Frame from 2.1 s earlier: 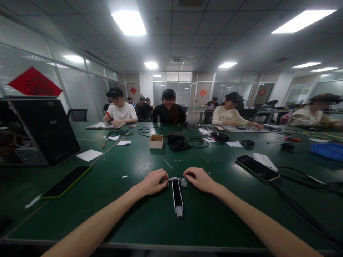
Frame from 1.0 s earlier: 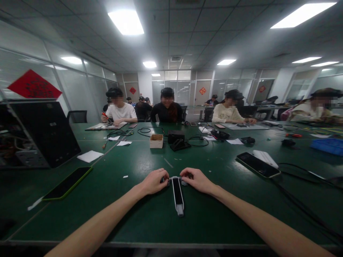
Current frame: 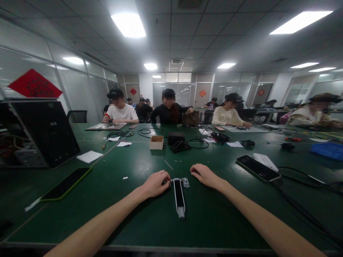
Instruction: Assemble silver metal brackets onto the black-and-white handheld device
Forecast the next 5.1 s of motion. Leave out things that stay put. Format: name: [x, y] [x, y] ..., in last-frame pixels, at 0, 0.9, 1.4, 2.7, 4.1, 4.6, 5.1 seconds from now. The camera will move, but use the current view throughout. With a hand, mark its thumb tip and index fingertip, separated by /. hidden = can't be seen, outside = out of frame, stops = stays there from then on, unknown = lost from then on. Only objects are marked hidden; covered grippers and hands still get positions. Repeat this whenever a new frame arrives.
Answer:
left hand: [169, 183]/[169, 183] [169, 183]/[170, 182] [169, 183]/[170, 183] [169, 183]/[170, 183] [141, 212]/[145, 199] unknown
right hand: [192, 173]/[190, 173] [186, 179]/[182, 177] [187, 180]/[185, 180] [186, 180]/[184, 178] [209, 176]/[205, 176] [190, 179]/[187, 180] [182, 184]/[179, 184]

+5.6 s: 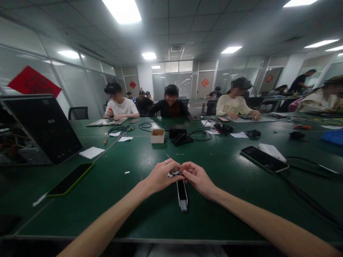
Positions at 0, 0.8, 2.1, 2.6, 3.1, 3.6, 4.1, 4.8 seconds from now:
silver metal bracket: [180, 173] [188, 177] stops
left hand: [182, 177]/[180, 172] [168, 175]/[169, 173] [172, 175]/[172, 175] [171, 174]/[172, 176] stops
right hand: [182, 172]/[180, 169] [189, 172]/[187, 172] stops

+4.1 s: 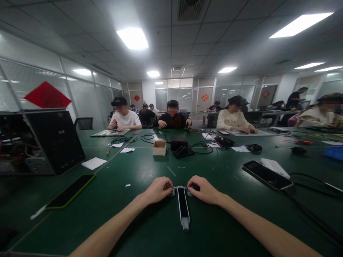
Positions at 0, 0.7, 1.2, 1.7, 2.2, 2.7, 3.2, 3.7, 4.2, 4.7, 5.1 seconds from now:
black-and-white handheld device: [183, 206] [183, 206] [183, 206] [183, 206] [183, 206] [183, 206] [183, 206] [183, 206] [183, 206] [184, 209] [214, 173]
silver metal bracket: [171, 193] [172, 192] [172, 193] [173, 192] [172, 192] [172, 192] [172, 192] [172, 192] [172, 192] [173, 192] [202, 166]
left hand: [172, 189]/[172, 189] [171, 188]/[173, 188] [173, 189]/[173, 188] [173, 190]/[173, 188] [173, 190]/[173, 187] [172, 189]/[174, 182] [170, 185]/[174, 181] stops
right hand: [189, 188]/[188, 189] [189, 188]/[189, 189] [189, 188]/[189, 189] [189, 188]/[189, 189] [190, 189]/[189, 189] [190, 188]/[189, 189] [189, 189]/[189, 189] [189, 189]/[189, 189] [189, 188]/[189, 189] [177, 203]/[177, 200] [209, 172]/[208, 171]

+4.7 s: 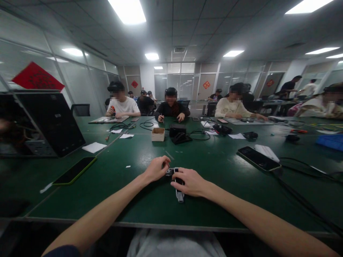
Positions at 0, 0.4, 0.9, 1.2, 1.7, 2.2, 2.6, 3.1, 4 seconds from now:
black-and-white handheld device: [179, 187] [209, 158] [228, 152] [227, 152] [227, 152] [226, 153] [225, 150] [226, 151] [228, 151]
silver metal bracket: [169, 173] [198, 152] [216, 146] stops
left hand: [167, 165]/[170, 163] [167, 167]/[171, 165] [168, 170]/[172, 169] stops
right hand: [173, 182]/[173, 179] [205, 156]/[203, 156] [221, 149]/[218, 143] [220, 148]/[216, 143] stops

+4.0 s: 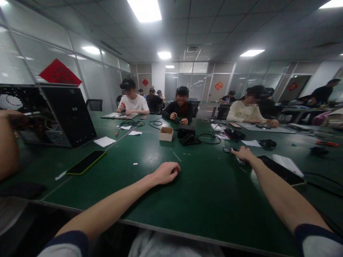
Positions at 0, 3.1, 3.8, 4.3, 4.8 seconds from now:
black-and-white handheld device: [240, 158] [242, 154] [237, 148] [202, 176] [185, 183]
right hand: [229, 150]/[241, 148] [239, 148]/[240, 151] [235, 151]/[238, 147] [195, 173]/[199, 172] [190, 169]/[188, 170]

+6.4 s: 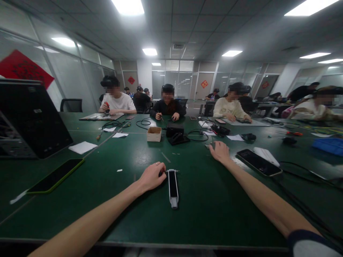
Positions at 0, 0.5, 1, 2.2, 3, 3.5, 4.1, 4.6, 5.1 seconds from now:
silver metal bracket: [208, 146] [208, 146] [202, 150] [190, 171] [190, 171] [190, 171] [190, 171] hidden hidden
right hand: [210, 145]/[214, 143] [213, 140]/[217, 141] [199, 149]/[200, 145] [199, 166]/[195, 166] [201, 164]/[200, 167] [200, 164]/[200, 168] [195, 163]/[195, 164] [182, 173]/[179, 171] [182, 174]/[178, 171]

